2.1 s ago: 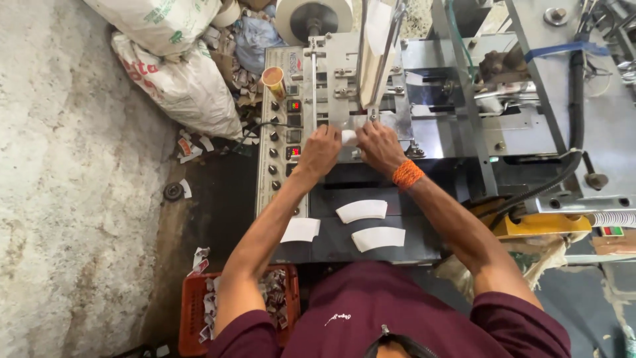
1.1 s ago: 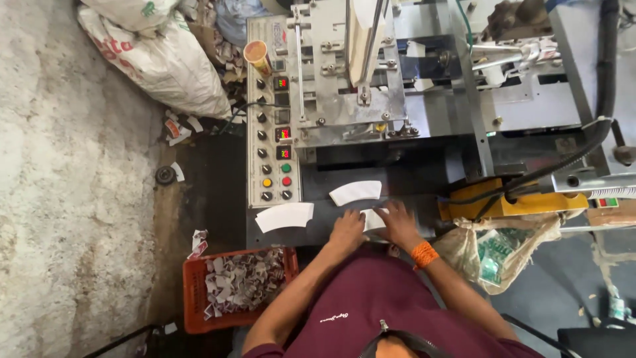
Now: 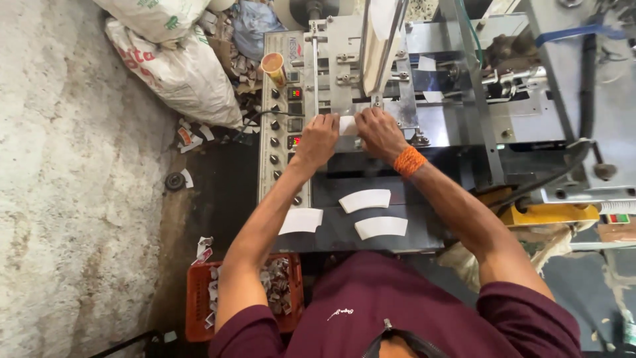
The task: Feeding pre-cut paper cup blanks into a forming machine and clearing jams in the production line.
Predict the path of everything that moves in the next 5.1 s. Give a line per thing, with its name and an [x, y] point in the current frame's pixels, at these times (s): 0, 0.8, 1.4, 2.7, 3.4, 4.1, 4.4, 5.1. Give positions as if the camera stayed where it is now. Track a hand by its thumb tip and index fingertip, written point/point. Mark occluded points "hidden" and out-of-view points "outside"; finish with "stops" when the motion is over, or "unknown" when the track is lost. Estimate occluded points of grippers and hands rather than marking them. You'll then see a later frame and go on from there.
small bunch of white cup blanks: [348, 124] [364, 197] hidden hidden hidden hidden hidden hidden
small bunch of white cup blanks: hidden hidden [379, 228] [360, 187] hidden hidden hidden hidden
small bunch of white cup blanks: hidden hidden hidden hidden [379, 229] [348, 123] [351, 135] [367, 197]
left hand: [329, 136]/[334, 117] [358, 203]/[354, 195] [364, 236]/[367, 221] [351, 193]/[345, 183] [366, 236]/[368, 225] [330, 128]/[334, 108] [336, 142]/[337, 135] [353, 203]/[348, 192]
right hand: [362, 136]/[359, 119] [369, 192]/[372, 190] [387, 237]/[383, 217] [371, 188]/[370, 170] [388, 236]/[383, 218] [361, 137]/[358, 112] [366, 139]/[365, 133] [373, 191]/[384, 184]

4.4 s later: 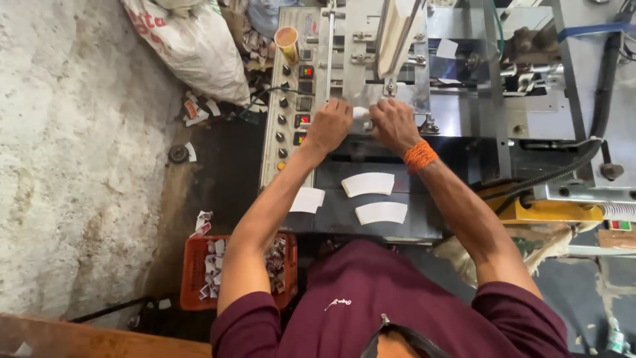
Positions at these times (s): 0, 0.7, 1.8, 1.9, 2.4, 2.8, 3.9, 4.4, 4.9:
small bunch of white cup blanks: [361, 113] [371, 179] hidden hidden hidden hidden hidden hidden hidden
small bunch of white cup blanks: hidden hidden [300, 185] [316, 163] [359, 100] [366, 150] hidden hidden hidden
small bunch of white cup blanks: hidden hidden hidden hidden hidden hidden [381, 209] [357, 96] [365, 121]
left hand: [345, 119]/[346, 112] [357, 184]/[352, 173] [291, 191]/[291, 175] [303, 174]/[306, 153] [344, 113]/[347, 99] [358, 159]/[356, 142] [369, 214]/[370, 205] [338, 100]/[344, 81] [350, 130]/[348, 120]
right hand: [376, 118]/[375, 112] [377, 174]/[389, 168] [310, 193]/[308, 171] [331, 178]/[326, 158] [377, 118]/[373, 102] [384, 159]/[379, 139] [386, 219]/[385, 199] [370, 111]/[369, 84] [382, 128]/[376, 118]

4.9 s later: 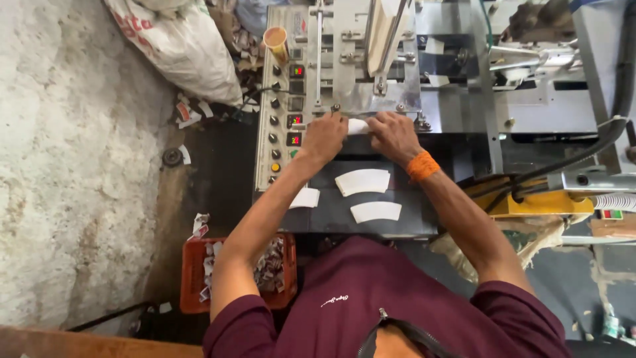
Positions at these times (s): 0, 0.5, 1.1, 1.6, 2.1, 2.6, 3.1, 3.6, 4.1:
thick stack of white cup blanks: [363, 181] [363, 181] [375, 182] [398, 193] [368, 224] [357, 195] [355, 185] [358, 193] [361, 190]
small bunch of white cup blanks: [358, 126] [366, 177] hidden hidden hidden hidden hidden hidden hidden
left hand: [343, 136]/[341, 126] [357, 182]/[352, 175] [358, 189]/[350, 179] [375, 206]/[375, 201] [362, 235]/[348, 215] [353, 220]/[340, 188] stops
right hand: [375, 133]/[369, 124] [370, 174]/[376, 164] [374, 180]/[384, 175] [392, 195]/[401, 185] [378, 230]/[381, 218] [365, 216]/[380, 191] [355, 215]/[387, 185] [359, 221]/[386, 191] [360, 218]/[389, 187]

